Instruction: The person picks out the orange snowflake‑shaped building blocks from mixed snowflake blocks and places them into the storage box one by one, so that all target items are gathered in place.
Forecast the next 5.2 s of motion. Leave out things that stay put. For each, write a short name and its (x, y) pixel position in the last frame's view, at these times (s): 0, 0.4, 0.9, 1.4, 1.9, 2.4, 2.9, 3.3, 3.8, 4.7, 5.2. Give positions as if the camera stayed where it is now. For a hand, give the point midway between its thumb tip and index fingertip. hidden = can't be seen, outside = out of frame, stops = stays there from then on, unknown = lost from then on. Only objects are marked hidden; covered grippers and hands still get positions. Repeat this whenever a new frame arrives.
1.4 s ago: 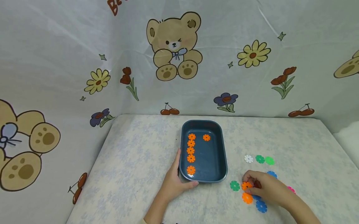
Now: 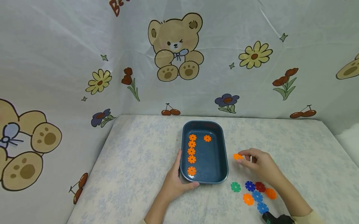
orange snowflake block: (238, 157) (223, 147) (212, 145) (209, 145) stops
right hand: (241, 160) (225, 149) (214, 147) (212, 150) (210, 147) (234, 146) (240, 186) (247, 201) (249, 205) stops

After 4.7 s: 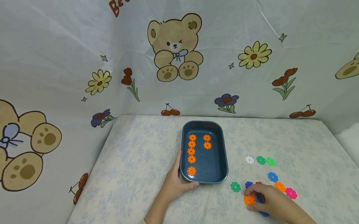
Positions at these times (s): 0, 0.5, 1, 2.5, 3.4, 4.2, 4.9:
orange snowflake block: (250, 200) (250, 200) (242, 173) (211, 151) (207, 153) stops
right hand: (249, 205) (249, 203) (242, 177) (212, 154) (208, 154) (264, 169) (279, 188)

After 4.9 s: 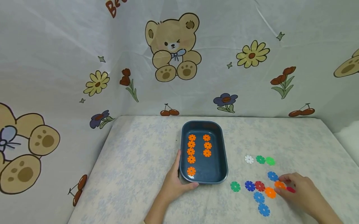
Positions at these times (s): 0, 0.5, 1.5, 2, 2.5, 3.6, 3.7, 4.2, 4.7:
orange snowflake block: (280, 186) (279, 187) (279, 186) (251, 171) (225, 161) (211, 163) (210, 163) (208, 159) (208, 160)
right hand: (279, 187) (280, 189) (279, 190) (252, 173) (227, 163) (212, 167) (211, 166) (210, 163) (240, 154)

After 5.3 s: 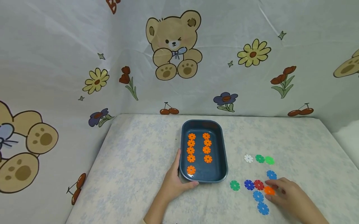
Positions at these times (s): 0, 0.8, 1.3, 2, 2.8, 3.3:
orange snowflake block: (270, 191) (272, 191) (265, 185) (223, 164) (209, 169) (209, 170)
right hand: (268, 193) (270, 194) (263, 187) (223, 167) (210, 172) (209, 173)

